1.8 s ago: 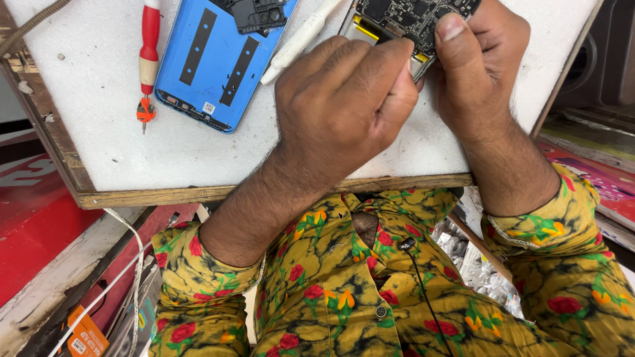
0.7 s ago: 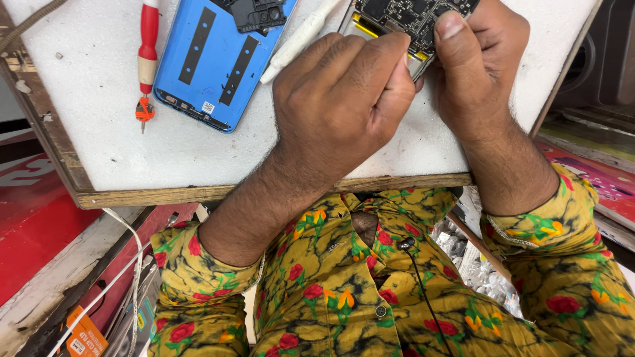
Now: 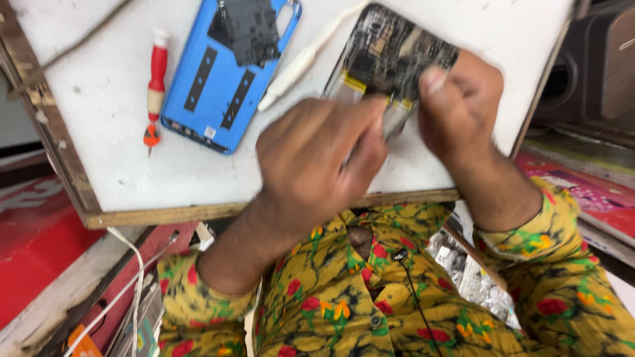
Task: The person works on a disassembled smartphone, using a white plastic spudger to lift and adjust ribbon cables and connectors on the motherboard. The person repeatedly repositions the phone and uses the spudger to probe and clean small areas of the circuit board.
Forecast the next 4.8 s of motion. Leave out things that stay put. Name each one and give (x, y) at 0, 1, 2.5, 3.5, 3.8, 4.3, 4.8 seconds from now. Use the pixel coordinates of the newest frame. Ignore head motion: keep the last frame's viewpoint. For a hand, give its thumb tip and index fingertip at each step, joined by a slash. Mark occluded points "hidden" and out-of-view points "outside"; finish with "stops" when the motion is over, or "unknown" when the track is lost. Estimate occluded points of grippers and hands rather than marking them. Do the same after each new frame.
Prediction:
opened smartphone with exposed motherboard and battery: (375, 97) (337, 115) (350, 101) (354, 92) (354, 92) (353, 92) (386, 117)
left hand: (378, 119)/(378, 99) (375, 148)/(380, 123) (375, 140)/(377, 108) (381, 132)/(381, 101) (381, 130)/(380, 103) (379, 131)/(382, 104) (352, 178)/(346, 154)
right hand: (435, 83)/(405, 67) (427, 122)/(411, 49) (438, 106)/(421, 49) (442, 97)/(424, 39) (442, 99)/(426, 39) (442, 98)/(428, 39) (458, 102)/(449, 26)

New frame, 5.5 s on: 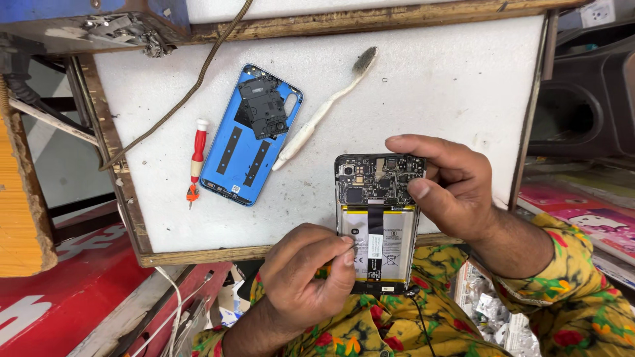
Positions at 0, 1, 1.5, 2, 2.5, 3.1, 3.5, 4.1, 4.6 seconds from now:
opened smartphone with exposed motherboard and battery: (377, 224) (389, 180) (381, 175) (388, 174) stops
left hand: (350, 248)/(342, 237) (339, 213)/(341, 208) (323, 196)/(322, 182) (334, 192)/(331, 180) (338, 193)/(334, 185) (342, 194)/(336, 188) stops
right hand: (416, 184)/(396, 146) (383, 158)/(378, 127) (382, 150)/(370, 124) (363, 203)/(366, 166) (362, 200)/(366, 170) stops

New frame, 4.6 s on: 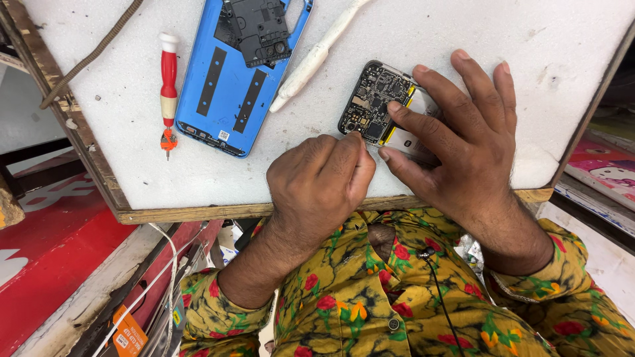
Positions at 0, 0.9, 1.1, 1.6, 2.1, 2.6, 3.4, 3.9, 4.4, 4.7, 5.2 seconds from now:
opened smartphone with exposed motherboard and battery: (415, 117) (440, 97) stops
left hand: (361, 144)/(355, 139) (357, 154)/(367, 134) (359, 152)/(368, 131) (363, 153)/(372, 135) (365, 153)/(375, 133) stops
right hand: (386, 152)/(393, 114) (412, 156)/(394, 110) (399, 140)/(391, 109) (396, 137)/(390, 110) (398, 137)/(393, 107) stops

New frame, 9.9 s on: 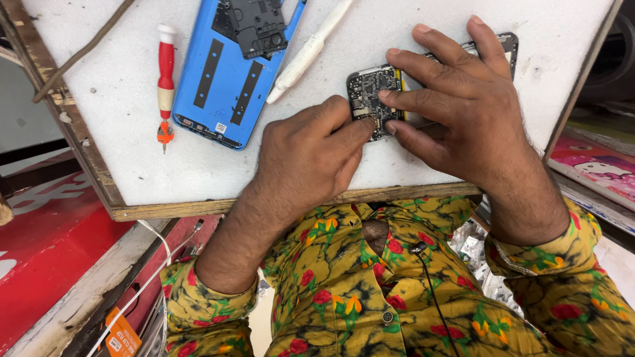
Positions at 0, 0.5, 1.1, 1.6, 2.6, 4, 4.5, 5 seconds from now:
opened smartphone with exposed motherboard and battery: (432, 86) (431, 87) (430, 86) (432, 87) (431, 87) (430, 153) (426, 172) (419, 152)
left hand: (364, 140)/(370, 122) (364, 142)/(371, 122) (362, 140)/(370, 119) (360, 142)/(369, 120) (361, 145)/(370, 123) (353, 175)/(364, 170) (350, 198)/(358, 193) (350, 177)/(363, 177)
right hand: (392, 127)/(384, 99) (394, 126)/(387, 99) (395, 127)/(388, 100) (396, 129)/(387, 100) (394, 127)/(386, 98) (390, 194)/(418, 151) (395, 214)/(407, 168) (402, 200)/(382, 162)

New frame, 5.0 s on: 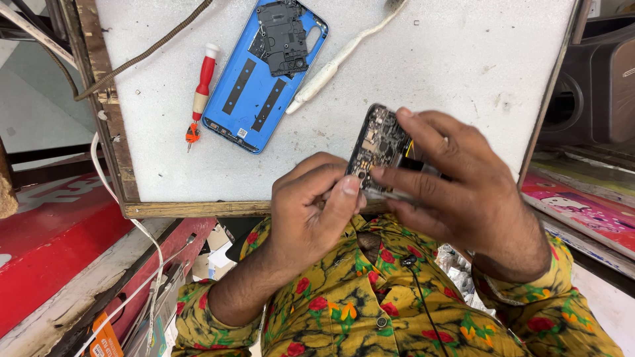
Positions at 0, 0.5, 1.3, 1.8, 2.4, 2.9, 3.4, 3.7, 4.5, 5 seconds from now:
opened smartphone with exposed motherboard and battery: (412, 164) (425, 104) (423, 106) stops
left hand: (353, 182)/(363, 185) (331, 172)/(328, 146) (339, 144)/(353, 125) (353, 144)/(363, 127) (357, 147)/(367, 127) (358, 145)/(367, 128) (359, 142)/(366, 127) (357, 145)/(366, 130) stops
right hand: (395, 208)/(381, 169) (407, 148)/(383, 112) (392, 148)/(394, 113) (378, 155)/(379, 118) (379, 156)/(381, 120) (379, 155)/(380, 121) (379, 154)/(379, 120) stops

